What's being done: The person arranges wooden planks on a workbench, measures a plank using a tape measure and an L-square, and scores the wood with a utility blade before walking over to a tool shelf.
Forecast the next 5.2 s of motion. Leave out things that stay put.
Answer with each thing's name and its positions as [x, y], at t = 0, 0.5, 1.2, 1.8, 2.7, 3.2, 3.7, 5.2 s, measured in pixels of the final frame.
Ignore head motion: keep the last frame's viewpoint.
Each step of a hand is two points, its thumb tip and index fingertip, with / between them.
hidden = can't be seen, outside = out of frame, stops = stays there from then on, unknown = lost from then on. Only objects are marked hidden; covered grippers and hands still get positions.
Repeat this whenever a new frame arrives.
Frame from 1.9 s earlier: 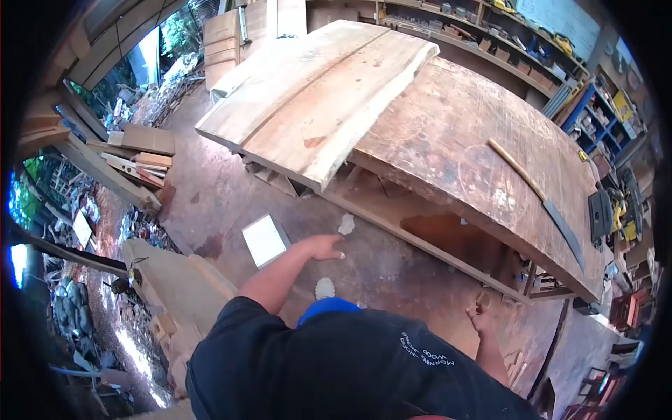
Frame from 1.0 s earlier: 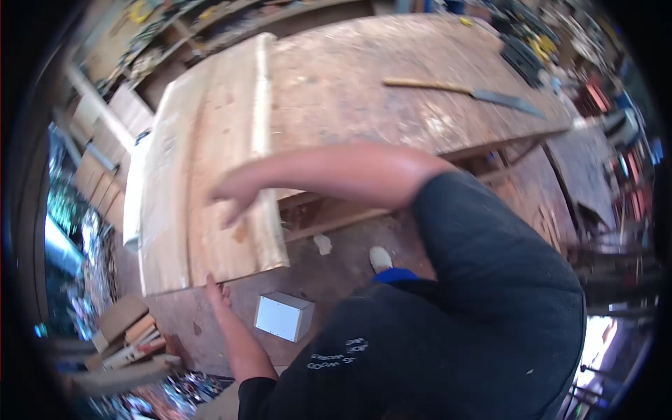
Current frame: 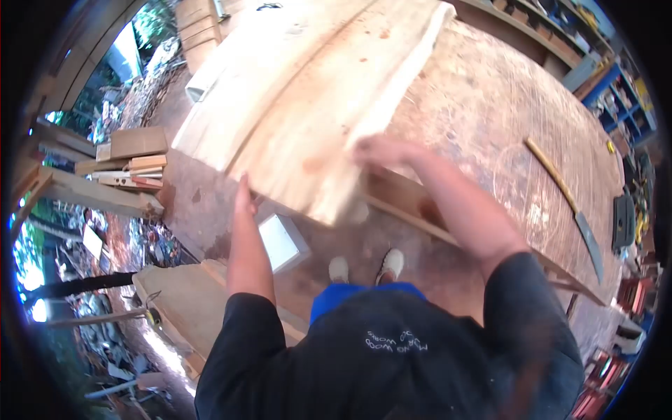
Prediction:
live-edge wooden plank with a circled chalk mark: [344, 105] [347, 90] [419, 114] [420, 119] [402, 138] [446, 152] [445, 148] [416, 125]
left hand: [245, 173]/[250, 177] [238, 165]/[245, 165] [351, 262]/[349, 259] [363, 249]/[359, 236] [279, 235]/[288, 229] [395, 324]/[389, 292] [382, 325]/[382, 291] [305, 231]/[289, 217]
right hand: [346, 157]/[357, 160] [331, 201]/[333, 205] [475, 261]/[467, 257] [481, 250]/[468, 253] [383, 289]/[384, 285] [510, 292]/[498, 291] [505, 293]/[494, 290] [472, 357]/[469, 364]

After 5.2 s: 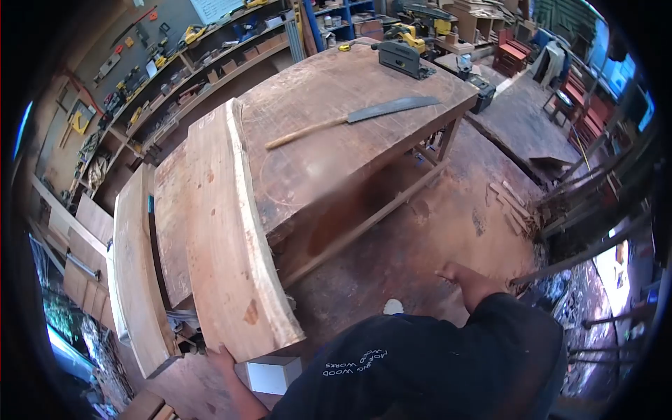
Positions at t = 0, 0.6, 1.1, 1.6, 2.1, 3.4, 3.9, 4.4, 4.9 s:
live-edge wooden plank with a circled chalk mark: [226, 226] [205, 208] stops
yellow and black circular saw: [403, 52] [403, 52] [403, 52] [403, 52] [405, 52] [413, 41] [443, 20] [466, 38] [485, 63]
left hand: [221, 345]/[209, 347] [316, 163]/[301, 156] [473, 80]/[471, 73] [447, 42]/[440, 37] [393, 30]/[382, 32] [401, 30]/[390, 29] [434, 16]/[426, 14] [461, 34]/[459, 32] [485, 64]/[484, 61]
right hand: [434, 272]/[444, 276] [501, 244]/[503, 249] [528, 258]/[526, 267] [551, 176]/[553, 180] [545, 123]/[547, 127] [484, 65]/[486, 67] [498, 72]/[500, 76] [531, 91]/[532, 95] [515, 94]/[517, 97]

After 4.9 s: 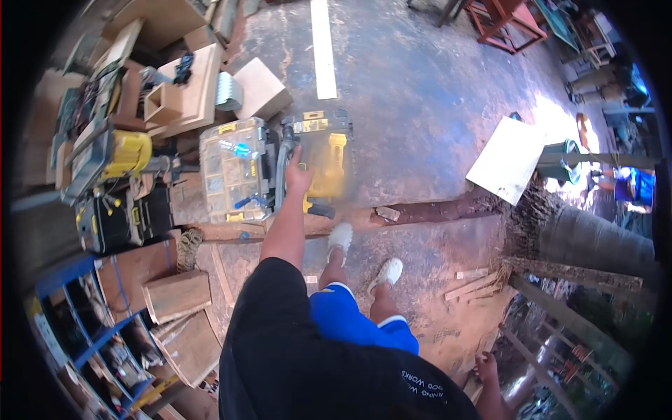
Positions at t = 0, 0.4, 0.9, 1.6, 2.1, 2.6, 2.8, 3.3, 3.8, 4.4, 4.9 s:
yellow and black circular saw: [315, 168] [325, 154] [343, 190] hidden hidden hidden hidden [325, 196] stops
left hand: [314, 167]/[300, 146] [328, 149]/[314, 134] [375, 241]/[380, 226] [422, 311]/[427, 303] [346, 380]/[357, 374] outside outside outside outside outside outside
right hand: [479, 356]/[482, 353] [448, 357]/[455, 350] [428, 385]/[436, 379] outside outside outside outside outside outside outside outside

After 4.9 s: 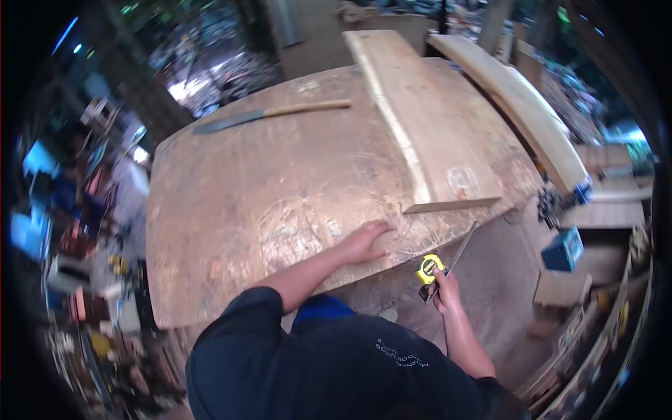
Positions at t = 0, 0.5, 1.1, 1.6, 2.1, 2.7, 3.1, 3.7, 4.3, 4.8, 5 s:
live-edge wooden plank with a circled chalk mark: [420, 115] [420, 115] [420, 115] [420, 115] [420, 115] [420, 115] [410, 113] [407, 110] [398, 115] stops
long blade with a wooden handle: [265, 112] [265, 112] [274, 132] [338, 120] [494, 126] [489, 142] stops
yellow tape measure: [429, 269] [409, 223] [420, 206] [498, 165] [522, 160] [508, 159] stops
metal L-square with a dark handle: [455, 259] [436, 201] [446, 186] [521, 155] [521, 143] [509, 141] [515, 155] stops
left hand: [386, 254]/[392, 228] [310, 134]/[302, 120] [309, 139]/[303, 129] [392, 146]/[385, 127] [513, 159]/[517, 158] [503, 170]/[507, 161] [424, 166]/[404, 154] [397, 176]/[378, 158] [346, 179]/[339, 159] [354, 172]/[337, 182] [353, 168]/[337, 178]
right hand: [434, 268]/[433, 267] [413, 223]/[415, 216] [423, 204]/[428, 200] [503, 166]/[503, 161] [522, 160]/[526, 159] [510, 155]/[512, 155] [504, 168]/[507, 156] [464, 190]/[468, 178] [423, 205]/[439, 192] [443, 188]/[440, 201] [442, 183]/[444, 197]

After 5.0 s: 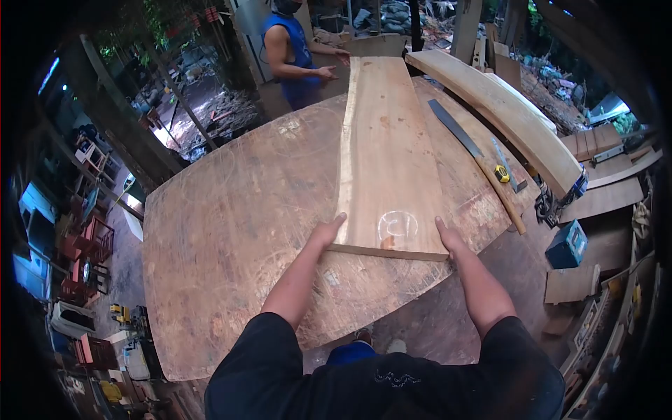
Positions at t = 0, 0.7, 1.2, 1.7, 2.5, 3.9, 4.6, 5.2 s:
live-edge wooden plank with a circled chalk mark: [386, 145] [380, 190] [365, 252] [315, 294] [315, 277] [238, 302] [183, 300] [177, 290]
left hand: [343, 215]/[329, 225] [325, 294]/[306, 300] [306, 379]/[286, 373] [242, 401]/[233, 393] outside outside [164, 402]/[174, 402] [157, 396]/[157, 394]
right hand: [438, 218]/[441, 229] [436, 297]/[434, 303] [415, 380]/[418, 375] outside/[350, 415] [445, 353]/[449, 350] [350, 385]/[352, 383] [221, 404]/[231, 398] [203, 403]/[217, 401]

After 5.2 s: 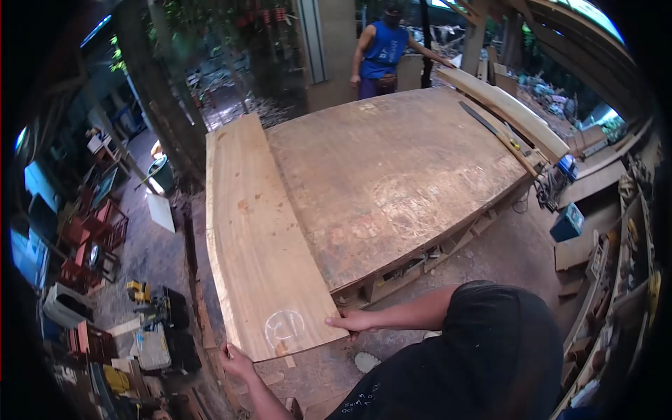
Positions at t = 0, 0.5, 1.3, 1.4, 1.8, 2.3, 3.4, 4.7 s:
live-edge wooden plank with a circled chalk mark: [257, 231] [247, 231] [223, 215] stops
long blade with a wooden handle: [498, 133] [498, 133] [498, 133] [498, 133] [498, 133] [501, 136] [554, 123] [535, 116]
yellow tape measure: [514, 144] [514, 144] [514, 144] [514, 144] [514, 144] [513, 143] [573, 125] [534, 112]
metal L-square with a dark handle: [520, 144] [520, 144] [520, 144] [520, 144] [520, 144] [514, 133] [572, 116] [534, 104]
left hand: [230, 347]/[228, 345] [232, 342]/[228, 344] [499, 180]/[494, 169] [506, 169]/[501, 160] [525, 151]/[514, 139] [528, 161]/[516, 151] [577, 149]/[570, 140] [565, 137]/[562, 133]
right hand: [327, 319]/[332, 325] [456, 289]/[460, 282] [543, 218]/[542, 218] [544, 201]/[542, 200] [537, 156]/[536, 146] [518, 148]/[513, 138] [575, 127]/[572, 121] [536, 114]/[533, 109]

